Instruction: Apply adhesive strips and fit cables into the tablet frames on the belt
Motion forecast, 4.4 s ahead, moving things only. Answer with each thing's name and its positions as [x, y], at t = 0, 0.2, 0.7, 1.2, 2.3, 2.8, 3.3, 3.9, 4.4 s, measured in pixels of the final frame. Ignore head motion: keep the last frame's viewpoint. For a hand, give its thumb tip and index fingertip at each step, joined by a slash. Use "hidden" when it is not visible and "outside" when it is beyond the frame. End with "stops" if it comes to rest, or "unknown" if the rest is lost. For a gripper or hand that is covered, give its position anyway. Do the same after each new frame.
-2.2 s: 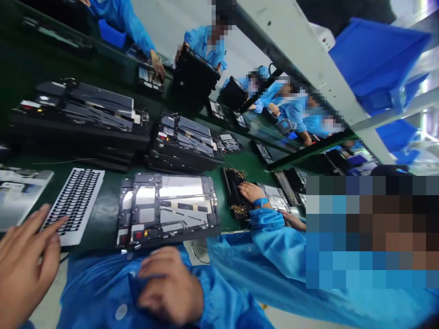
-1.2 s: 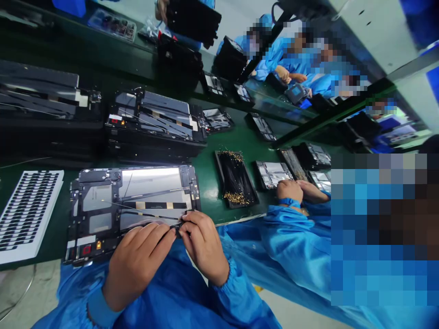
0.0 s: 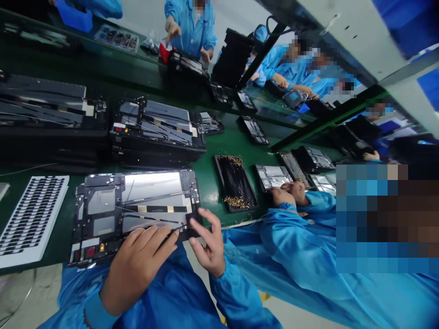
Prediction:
black tablet frame with silver panels: [136, 212] [141, 210] [141, 210] [151, 172] [155, 115] [155, 115] [155, 115] [162, 124] [164, 94]
stack of black tablet frames: [158, 135] [158, 135] [158, 135] [158, 135] [158, 135] [158, 135] [158, 135] [160, 151] [162, 125]
black tablet frame with silver panels: [209, 122] [209, 122] [209, 122] [209, 122] hidden [230, 127] [134, 212] stops
left hand: [168, 248]/[176, 236] [129, 245]/[110, 216] [115, 239]/[91, 206] [103, 192]/[66, 130] unknown
right hand: [192, 239]/[191, 221] [193, 235]/[202, 214] [189, 228]/[202, 205] [210, 196]/[218, 172] unknown

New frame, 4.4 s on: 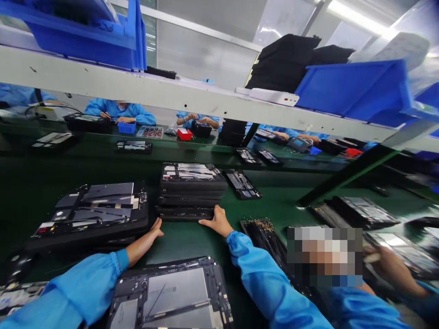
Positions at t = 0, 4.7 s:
black tablet frame with silver panels: [192, 173] [142, 158]
stack of black tablet frames: [191, 196] [133, 174]
right hand: [200, 222]/[206, 208] [118, 170]/[116, 169]

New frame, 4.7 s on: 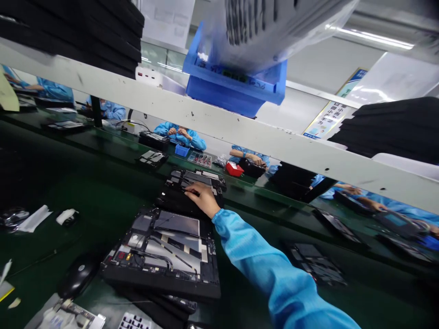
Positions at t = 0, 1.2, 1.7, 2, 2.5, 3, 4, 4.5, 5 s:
black tablet frame with silver panels: [198, 181] [163, 164] stops
stack of black tablet frames: [187, 196] [158, 180] stops
black tablet frame with silver panels: [316, 263] [316, 263] [290, 245] [290, 242] outside outside stops
right hand: [186, 192]/[184, 191] [274, 248]/[272, 239] [323, 253]/[324, 256] [319, 248]/[316, 250] outside unknown

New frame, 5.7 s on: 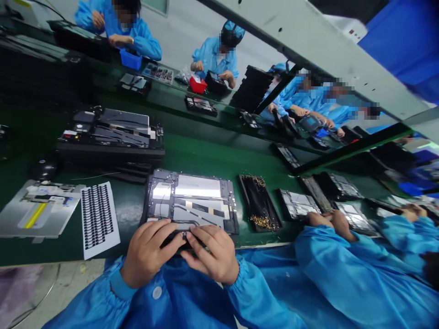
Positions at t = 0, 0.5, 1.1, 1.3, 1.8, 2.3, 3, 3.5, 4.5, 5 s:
black tablet frame with silver panels: [192, 202] [192, 202] [192, 202] [192, 202] [192, 202] [192, 202] [192, 202] [192, 202] [206, 156] [193, 161]
black tablet frame with silver panels: hidden hidden [264, 142] [264, 142] [264, 142] [264, 142] [264, 142] [264, 142] [264, 142] [221, 131]
left hand: [177, 240]/[180, 237] [97, 256]/[104, 245] [88, 257]/[91, 234] unknown
right hand: [184, 249]/[184, 238] [163, 283]/[156, 285] [98, 247]/[97, 249] [95, 291]/[102, 281] [226, 237]/[220, 234] [226, 236]/[218, 231] [230, 238]/[225, 230] [219, 247]/[217, 234] [229, 160]/[224, 164] [233, 142]/[236, 143]

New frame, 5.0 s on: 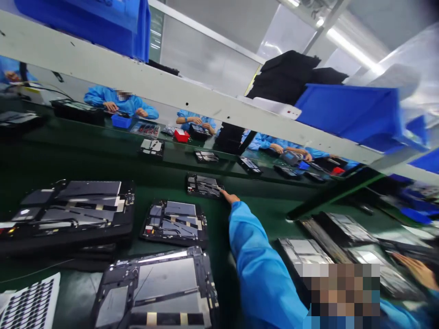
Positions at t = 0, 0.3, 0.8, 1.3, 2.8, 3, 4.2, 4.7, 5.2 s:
black tablet frame with silver panels: [205, 186] [202, 184] [194, 273] outside stops
right hand: [222, 191]/[226, 192] [218, 186]/[220, 187] [232, 270]/[233, 254] unknown

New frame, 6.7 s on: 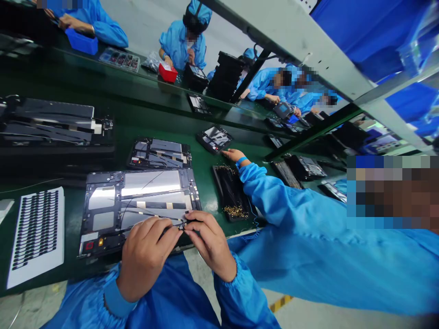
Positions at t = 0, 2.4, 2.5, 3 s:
left hand: [177, 231]/[178, 232] [16, 292]/[13, 256] [14, 298]/[7, 261] [16, 295]/[12, 260]

